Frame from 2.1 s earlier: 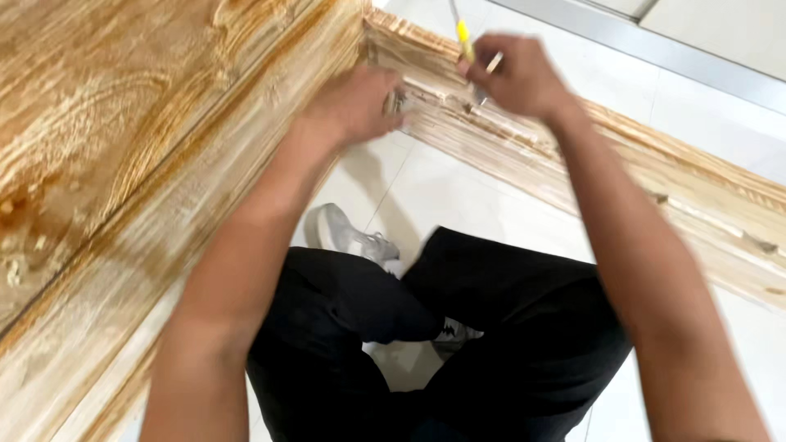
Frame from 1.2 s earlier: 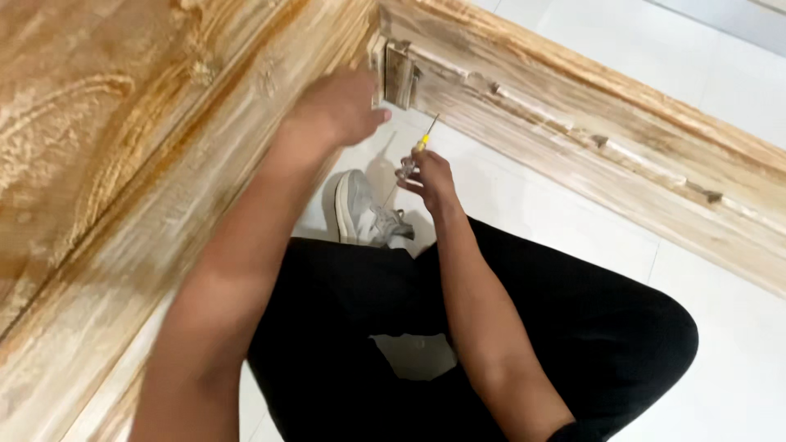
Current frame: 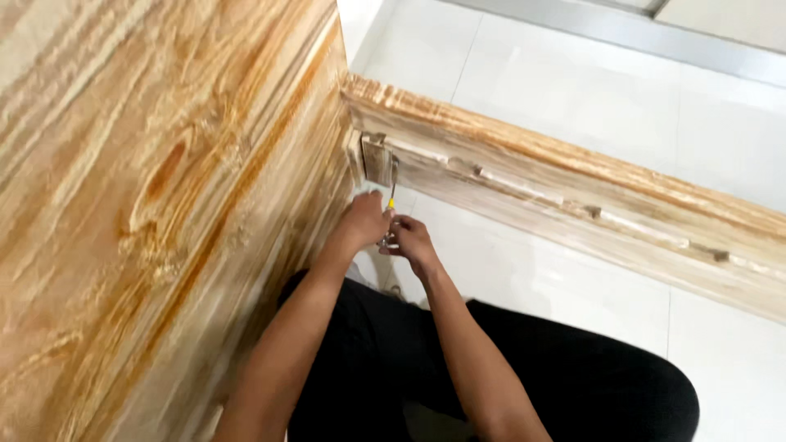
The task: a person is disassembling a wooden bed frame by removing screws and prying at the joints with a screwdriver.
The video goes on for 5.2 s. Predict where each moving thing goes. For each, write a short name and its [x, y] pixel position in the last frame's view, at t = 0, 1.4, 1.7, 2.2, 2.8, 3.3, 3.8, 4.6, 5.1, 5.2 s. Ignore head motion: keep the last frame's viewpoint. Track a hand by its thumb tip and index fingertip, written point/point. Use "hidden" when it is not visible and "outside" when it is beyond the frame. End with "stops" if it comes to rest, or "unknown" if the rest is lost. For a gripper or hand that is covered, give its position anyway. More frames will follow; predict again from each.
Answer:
screwdriver with clear and yellow handle: [391, 206] [385, 190] [384, 187] [385, 188] [383, 189] [385, 188] [386, 186] [386, 189] stops
left hand: [391, 207]/[379, 196] [382, 197]/[375, 195] [380, 194]/[373, 191] [379, 200]/[370, 188] [376, 207]/[370, 189] [377, 205]/[372, 191] [380, 202]/[375, 189] [386, 197]/[381, 206] stops
right hand: [387, 223]/[386, 218] [533, 236]/[529, 222] [527, 150]/[535, 126] [462, 149]/[475, 127] [462, 149]/[478, 129] [464, 152]/[481, 132] stops

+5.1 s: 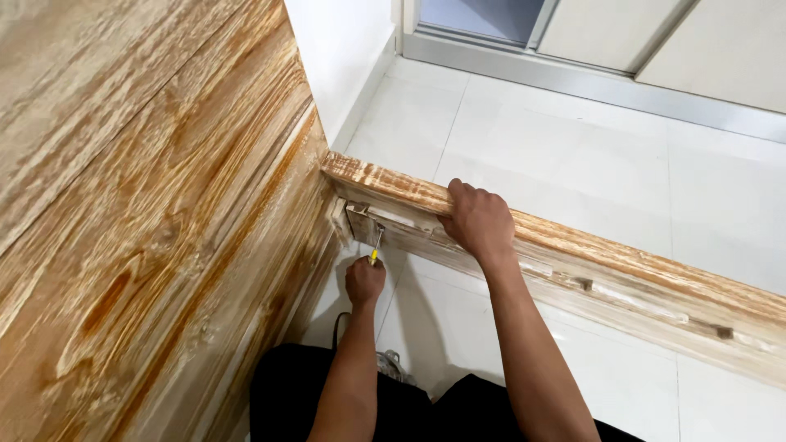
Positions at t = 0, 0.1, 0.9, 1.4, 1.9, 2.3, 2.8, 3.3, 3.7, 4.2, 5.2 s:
screwdriver with clear and yellow handle: [373, 257] [374, 255] [377, 258] [368, 264] [364, 252] [367, 248] [367, 247] [377, 237] [375, 250] [375, 257] [378, 275]
left hand: [374, 261]/[374, 267] [376, 259]/[375, 266] [376, 264]/[371, 269] [367, 274]/[360, 275] [362, 259]/[357, 260] [363, 259]/[357, 261] [356, 258]/[359, 256] [371, 250]/[370, 252] [373, 264]/[370, 268] [379, 269]/[368, 268] [375, 289]/[370, 290]

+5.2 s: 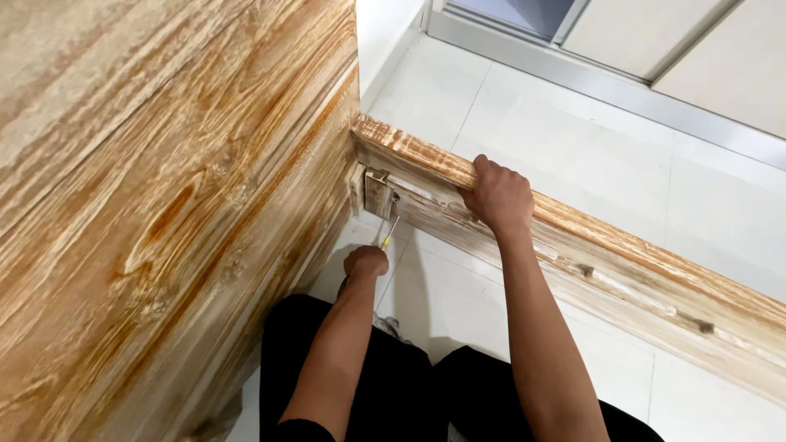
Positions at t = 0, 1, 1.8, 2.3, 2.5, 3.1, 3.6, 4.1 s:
screwdriver with clear and yellow handle: [384, 243] [384, 215] [389, 213] [387, 217] [377, 220] [486, 276] [482, 282] [482, 282]
notched wooden side rail: [577, 258] [577, 258] [577, 258] [577, 258] [577, 258] [653, 285] [627, 269] [576, 259]
left hand: [380, 255]/[374, 258] [374, 229]/[367, 227] [377, 226]/[375, 217] [375, 238]/[372, 233] [371, 235]/[364, 233] [468, 273]/[467, 263] [584, 245]/[581, 190] [583, 249]/[544, 214]
right hand: [467, 198]/[482, 179] [471, 194]/[483, 178] [467, 199]/[483, 181] [468, 198]/[483, 180] [467, 198]/[482, 179] [561, 237]/[585, 204] [667, 294]/[706, 279] [667, 304]/[707, 295]

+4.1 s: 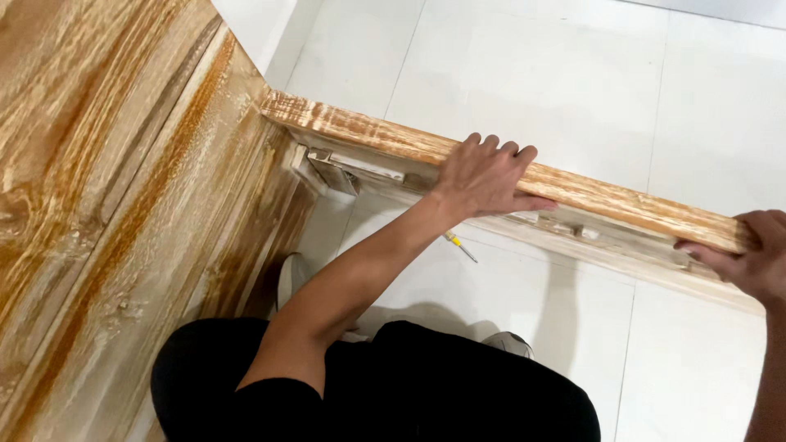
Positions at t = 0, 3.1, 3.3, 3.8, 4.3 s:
large wooden headboard: [104, 196] [104, 196] [104, 196] [104, 196] outside
notched wooden side rail: [565, 211] outside stops
left hand: [555, 208]/[510, 168] outside outside outside outside
right hand: [682, 251]/[734, 236] outside outside outside outside

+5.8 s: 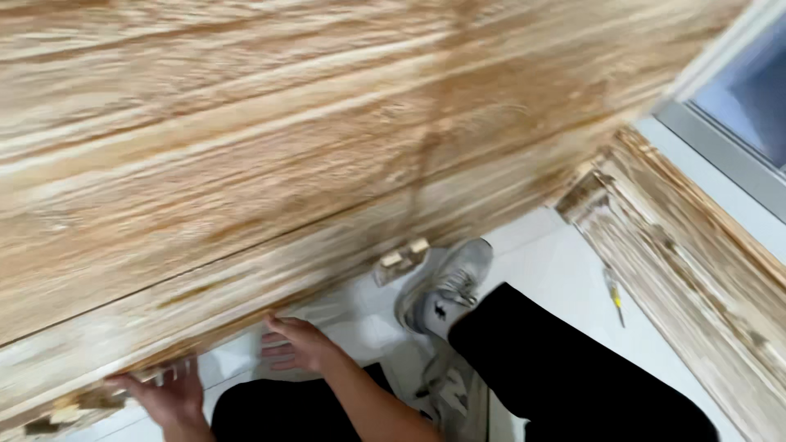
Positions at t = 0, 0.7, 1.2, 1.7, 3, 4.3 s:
screwdriver with clear and yellow handle: [615, 297] [615, 297] [615, 297] hidden [600, 269] [577, 201]
large wooden headboard: [270, 160] [459, 104] stops
notched wooden side rail: [694, 270] [694, 270] outside outside [742, 257] [742, 257]
left hand: [107, 381]/[145, 360] [505, 194]/[426, 155] [703, 260]/[704, 224] [780, 320]/[772, 279] [533, 206]/[552, 195] [509, 202]/[524, 186]

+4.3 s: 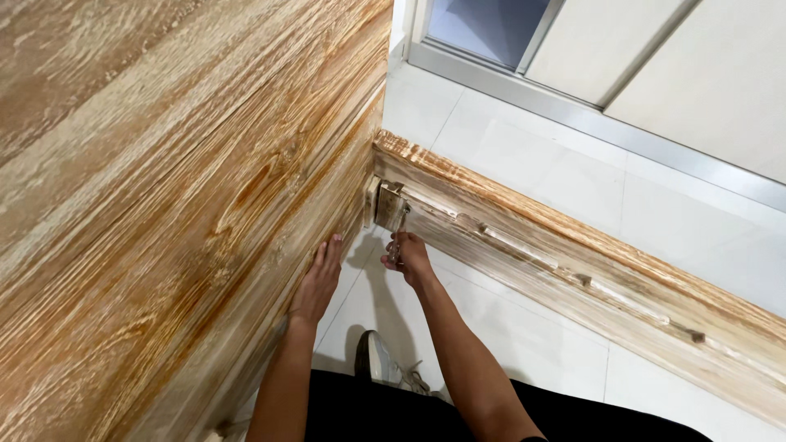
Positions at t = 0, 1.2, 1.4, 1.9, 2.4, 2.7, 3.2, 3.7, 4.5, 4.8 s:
right hand: [400, 231]/[391, 239] [395, 228]/[388, 234] [399, 222]/[387, 227] [388, 234]/[392, 233] [398, 235]/[391, 243] [400, 229]/[392, 239] [404, 211]/[395, 214] [394, 224]/[389, 229] [391, 236]/[395, 239] [391, 244]/[395, 247]

